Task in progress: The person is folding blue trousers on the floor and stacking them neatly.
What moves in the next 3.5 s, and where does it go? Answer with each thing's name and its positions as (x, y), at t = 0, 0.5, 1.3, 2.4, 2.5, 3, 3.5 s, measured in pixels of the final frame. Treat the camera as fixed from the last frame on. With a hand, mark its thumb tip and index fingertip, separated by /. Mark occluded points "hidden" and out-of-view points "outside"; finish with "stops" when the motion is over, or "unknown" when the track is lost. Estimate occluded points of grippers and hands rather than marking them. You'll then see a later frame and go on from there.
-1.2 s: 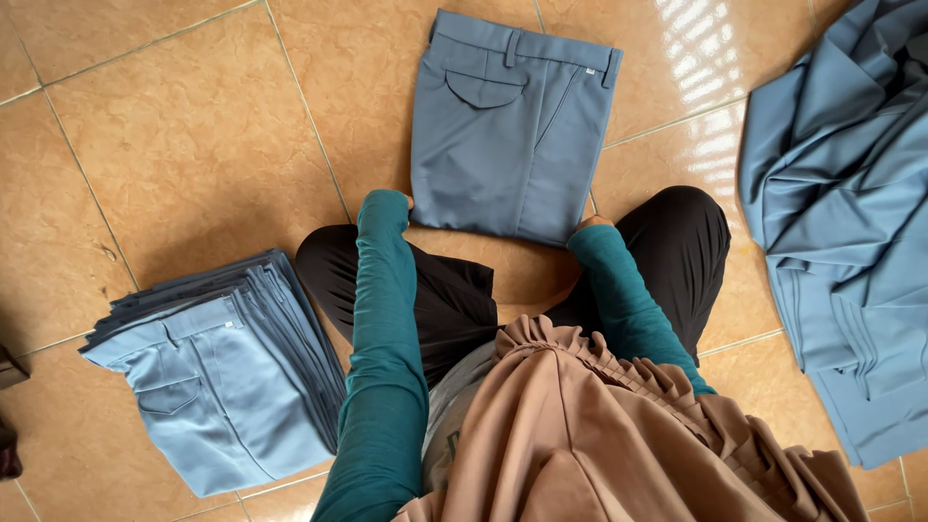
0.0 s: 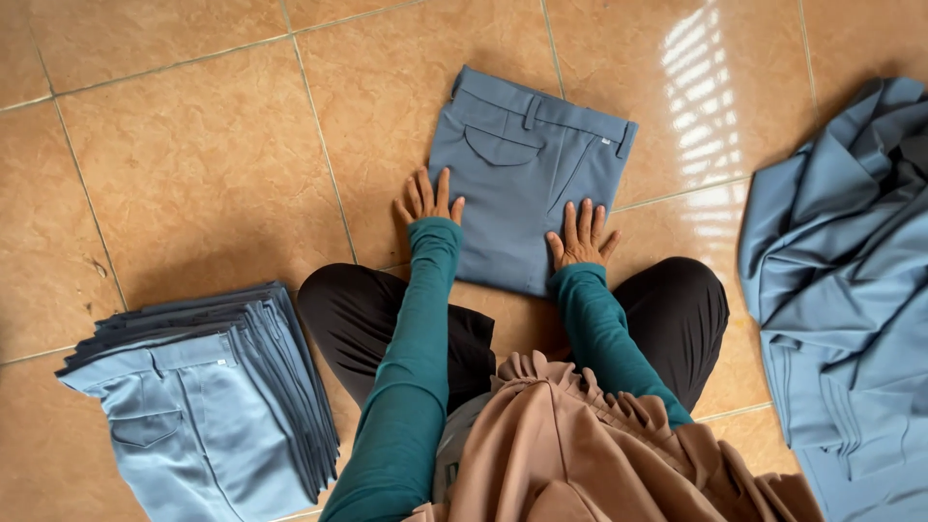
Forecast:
folded blue trousers: (525, 183) (530, 188) (388, 207) (194, 454) (162, 481) stops
left hand: (461, 202)/(443, 173) (476, 189)/(438, 182) (336, 184)/(304, 174) (166, 447)/(115, 477) (165, 431)/(91, 476) (221, 361)/(183, 351) (219, 359)/(185, 345)
right hand: (551, 234)/(569, 206) (574, 214)/(598, 209) (437, 222)/(450, 192) (306, 414)/(307, 388) (285, 363)/(286, 348) (234, 332)/(214, 314) (229, 337)/(209, 314)

